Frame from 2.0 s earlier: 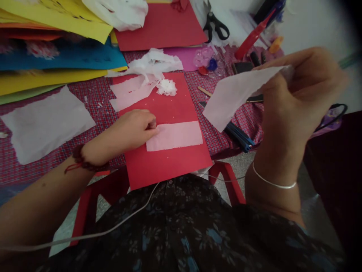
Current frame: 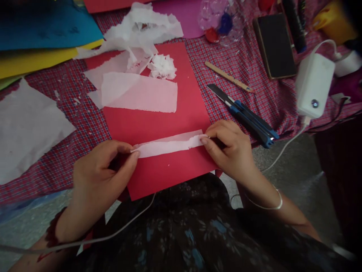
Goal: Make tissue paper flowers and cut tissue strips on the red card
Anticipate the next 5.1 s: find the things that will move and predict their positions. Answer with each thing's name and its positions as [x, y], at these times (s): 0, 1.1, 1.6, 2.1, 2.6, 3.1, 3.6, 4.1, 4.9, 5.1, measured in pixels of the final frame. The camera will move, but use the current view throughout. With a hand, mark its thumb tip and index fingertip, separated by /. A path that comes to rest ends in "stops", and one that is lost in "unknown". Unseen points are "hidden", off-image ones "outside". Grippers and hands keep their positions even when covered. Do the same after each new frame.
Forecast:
blue and black utility knife: [246, 116] [246, 116] [246, 116] [246, 116] [243, 115] [241, 115] [239, 133] [238, 138] stops
white tissue strip with a small tear: [169, 144] [172, 142] [170, 142] [164, 146] [178, 144] [191, 139] [190, 139] [192, 140] [195, 142] [196, 142]
left hand: [132, 152]/[134, 155] [138, 158]/[168, 148] [152, 163]/[167, 149] [161, 190]/[160, 167] [172, 143]/[171, 146] [185, 132]/[184, 137] [183, 135]/[182, 142] [186, 141]/[188, 146] [192, 139]/[197, 139] [192, 135]/[193, 140]
right hand: [201, 137]/[202, 144] [198, 134]/[194, 124] [177, 180]/[171, 144] [171, 179]/[160, 143] [251, 128]/[255, 105] [249, 129]/[246, 108] [258, 141]/[249, 124] [256, 145]/[248, 128] stops

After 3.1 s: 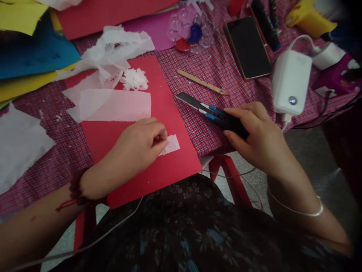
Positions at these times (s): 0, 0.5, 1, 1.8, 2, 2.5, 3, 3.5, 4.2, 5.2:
blue and black utility knife: [221, 118] [221, 136] [220, 141] [220, 142] [219, 142] [224, 144] [224, 145] [225, 144] [214, 146] [211, 142]
white tissue strip with a small tear: [167, 146] [166, 146] [168, 147] [169, 149] [171, 149] [170, 149] [171, 148] [171, 149] [171, 149] [155, 156]
left hand: [161, 139]/[159, 145] [158, 143]/[158, 150] [161, 149]/[164, 153] [165, 146]/[172, 146] [166, 142]/[168, 147] [165, 144]/[169, 146] [166, 144]/[170, 146] [166, 144]/[170, 146] [166, 144]/[170, 147] [183, 137]/[191, 123]
right hand: [225, 132]/[219, 112] [234, 144]/[221, 128] [233, 148]/[221, 131] [233, 148]/[220, 134] [233, 148]/[221, 134] [236, 151]/[226, 136] [236, 152]/[227, 137] [238, 152]/[229, 136] [230, 151]/[214, 140] [227, 146]/[207, 136]

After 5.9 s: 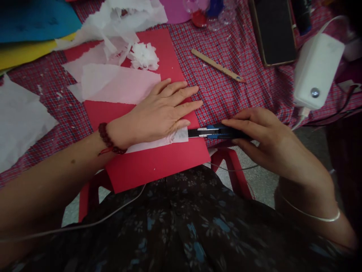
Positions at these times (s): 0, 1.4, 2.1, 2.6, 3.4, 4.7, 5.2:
blue and black utility knife: [217, 132] [210, 133] [207, 136] [206, 140] [209, 141] [192, 138] [189, 139]
white tissue strip with a small tear: [158, 141] [156, 142] [155, 142] [160, 144] [159, 144] [155, 140] [150, 142]
left hand: [191, 122]/[205, 104] [167, 127]/[184, 112] [178, 124]/[187, 109] [194, 126]/[209, 99] [201, 127]/[206, 100] [160, 177]/[154, 128] [154, 156]/[160, 118]
right hand: [233, 137]/[217, 122] [227, 139]/[208, 125] [223, 140]/[203, 128] [222, 147]/[205, 131] [226, 150]/[210, 132] [212, 142]/[192, 132] [208, 143]/[189, 134]

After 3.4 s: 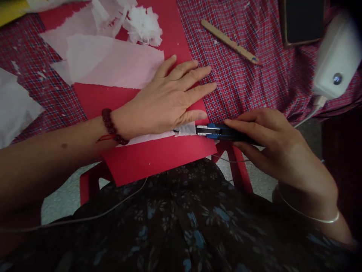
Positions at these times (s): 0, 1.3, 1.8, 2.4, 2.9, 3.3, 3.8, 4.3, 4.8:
blue and black utility knife: [217, 131] [199, 128] [196, 130] [196, 133] [207, 136] [200, 131] [200, 140] [200, 138] [186, 134]
white tissue strip with a small tear: [161, 135] [159, 131] [154, 133] [157, 135] [156, 135] [157, 134] [156, 136] [154, 132] [153, 131]
left hand: [209, 116]/[215, 85] [164, 169]/[157, 117] [160, 149]/[164, 105] [186, 115]/[197, 92] [187, 119]/[200, 91] [188, 117]/[201, 90] [185, 119]/[201, 93] [157, 119]/[169, 89] [158, 117]/[169, 91]
right hand: [234, 141]/[219, 122] [220, 133]/[199, 122] [216, 134]/[197, 124] [214, 141]/[201, 128] [222, 146]/[215, 131] [214, 139]/[204, 125] [218, 144]/[199, 132] [218, 145]/[204, 133] [204, 139]/[184, 129]

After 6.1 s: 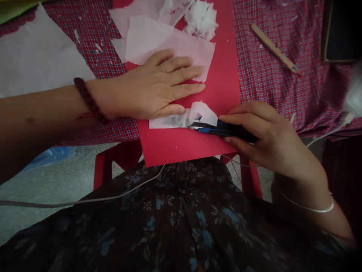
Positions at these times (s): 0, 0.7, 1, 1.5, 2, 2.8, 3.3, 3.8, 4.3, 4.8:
blue and black utility knife: [210, 128] [210, 133] [204, 129] [192, 131] [193, 132] [282, 93] [266, 85] [270, 83] [270, 84] [267, 84]
white tissue strip with a small tear: [183, 119] [186, 121] [187, 121] [189, 121] [190, 120] [175, 119] [181, 132] outside outside outside
white tissue strip: [169, 42] [169, 42] [169, 42] [169, 42] [169, 42] [169, 42] [169, 42] [169, 42] [180, 58] [176, 62]
left hand: [187, 107]/[201, 87] [187, 111]/[204, 87] [187, 111]/[204, 88] [187, 111]/[205, 87] [186, 111]/[205, 86] [156, 104]/[157, 98] [157, 119]/[158, 123] outside [177, 46]/[183, 35] [169, 51]/[178, 30]
right hand: [227, 135]/[216, 121] [228, 141]/[216, 126] [221, 137]/[211, 122] [212, 141]/[198, 125] [211, 141]/[198, 126] [278, 112]/[288, 90] [268, 100]/[273, 84] stops

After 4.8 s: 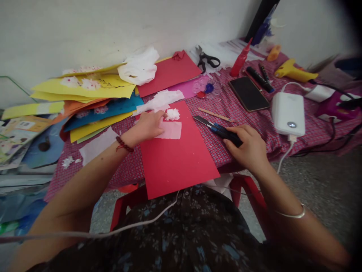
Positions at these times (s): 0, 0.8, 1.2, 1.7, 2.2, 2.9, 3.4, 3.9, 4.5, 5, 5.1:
blue and black utility knife: [219, 131] [224, 133] [224, 133] [224, 133] [224, 133] [224, 133] [224, 133] [224, 133] [224, 133] [227, 133] [232, 141]
white tissue strip: [166, 131] [175, 139] [173, 158] [175, 158] [173, 157] [173, 157] [177, 155] [176, 157] [191, 154] stops
left hand: [160, 128]/[165, 119] [166, 138]/[163, 143] [167, 174]/[175, 161] [157, 166]/[160, 156] [153, 162]/[155, 155] [153, 160]/[157, 151] [158, 166]/[174, 162] [187, 143]/[188, 146] [188, 151]/[190, 153] [191, 148]/[190, 151] [191, 148]/[190, 151]
right hand: [224, 138]/[224, 129] [202, 152]/[207, 119] [186, 165]/[186, 170] [196, 157]/[190, 150] [196, 153]/[190, 144] [195, 151]/[190, 143] [195, 150]/[190, 141] [195, 151]/[189, 141] [201, 152]/[192, 136] [238, 143]/[227, 129] [244, 147]/[232, 134]

